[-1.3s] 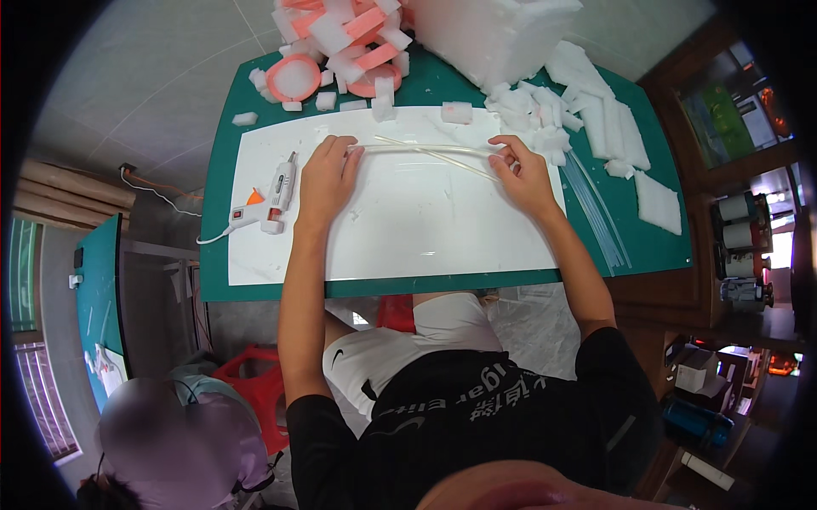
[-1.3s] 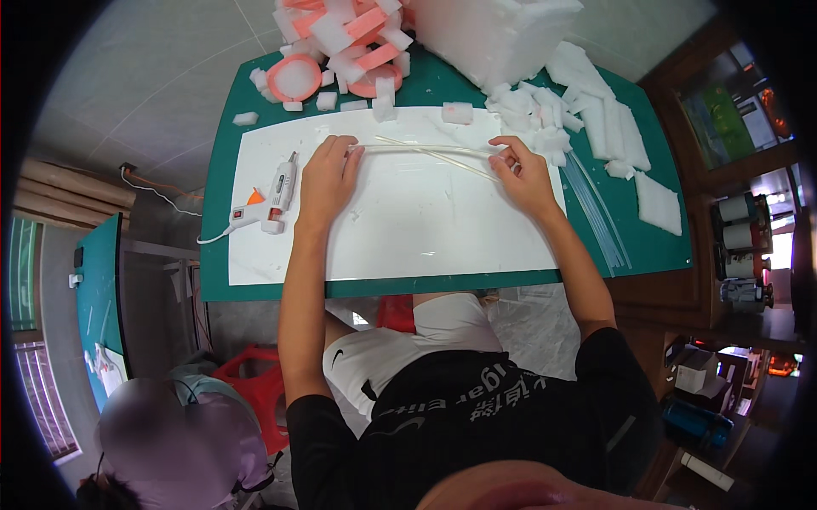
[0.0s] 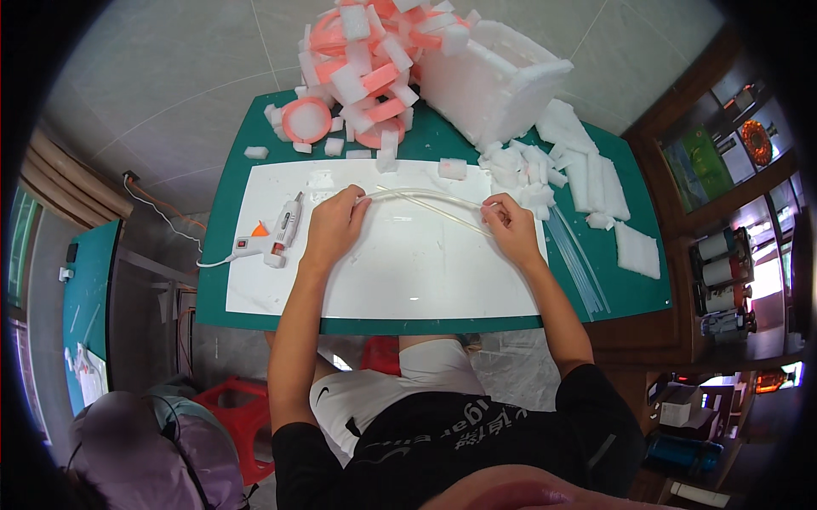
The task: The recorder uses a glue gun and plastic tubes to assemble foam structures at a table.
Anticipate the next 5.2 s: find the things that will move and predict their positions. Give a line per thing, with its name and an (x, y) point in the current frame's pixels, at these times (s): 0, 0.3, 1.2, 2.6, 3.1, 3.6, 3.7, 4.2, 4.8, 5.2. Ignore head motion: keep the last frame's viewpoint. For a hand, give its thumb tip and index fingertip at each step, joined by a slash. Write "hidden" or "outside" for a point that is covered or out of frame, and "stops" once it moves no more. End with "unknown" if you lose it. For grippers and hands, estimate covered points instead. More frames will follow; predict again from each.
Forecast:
bunch of translucent glue sticks: (425, 193) (426, 201) (427, 208) (425, 204) (427, 199) (429, 205) (430, 206) (426, 208) (430, 202) (441, 200)
left hand: (367, 201)/(360, 200) (363, 196)/(355, 200) (365, 199)/(360, 198) (363, 200)/(364, 193) (365, 200)/(359, 196) (368, 202)/(362, 200) (368, 203)/(363, 201) (360, 204)/(364, 195) (367, 206)/(366, 198) (384, 206)/(370, 203)
right hand: (484, 211)/(485, 208) (487, 209)/(489, 216) (486, 209)/(486, 218) (485, 208)/(483, 207) (487, 208)/(485, 212) (488, 206)/(491, 225) (489, 206)/(491, 223) (488, 207)/(490, 224) (490, 207)/(490, 212) (495, 202)/(496, 201)

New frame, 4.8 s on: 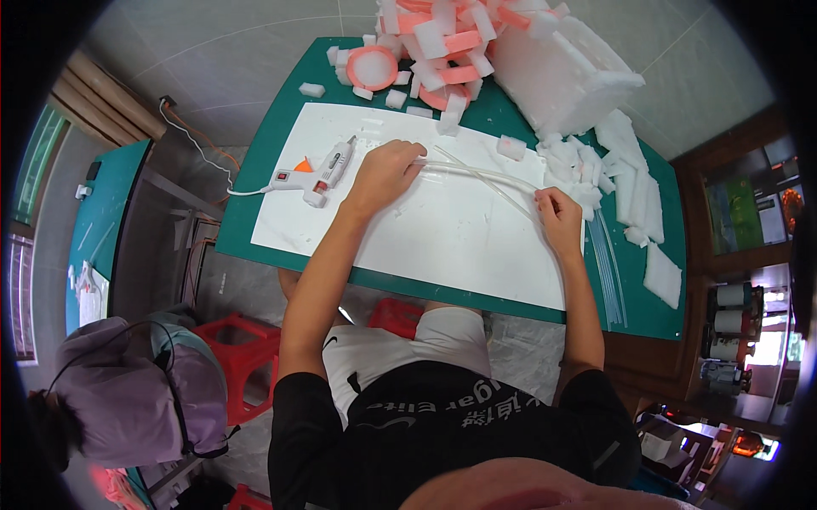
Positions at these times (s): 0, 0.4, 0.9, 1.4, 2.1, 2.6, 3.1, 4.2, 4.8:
bunch of translucent glue sticks: (483, 175) (494, 175) (487, 174) (486, 172) (466, 162) (474, 183) stops
single translucent glue stick: (490, 182) (490, 182) (490, 182) (490, 182) (490, 182) (479, 174) (475, 184) stops
left hand: (420, 164)/(420, 156) (438, 168)/(423, 162) (430, 162)/(417, 158) (429, 160)/(416, 156) (419, 159)/(417, 153) (426, 169)/(426, 161) stops
right hand: (539, 194)/(537, 199) (545, 191)/(545, 190) (540, 194)/(540, 196) (540, 192)/(538, 202) (525, 203)/(529, 179) (523, 207)/(522, 193) (518, 211)/(517, 201) (519, 211)/(521, 198) (524, 205)/(525, 196)

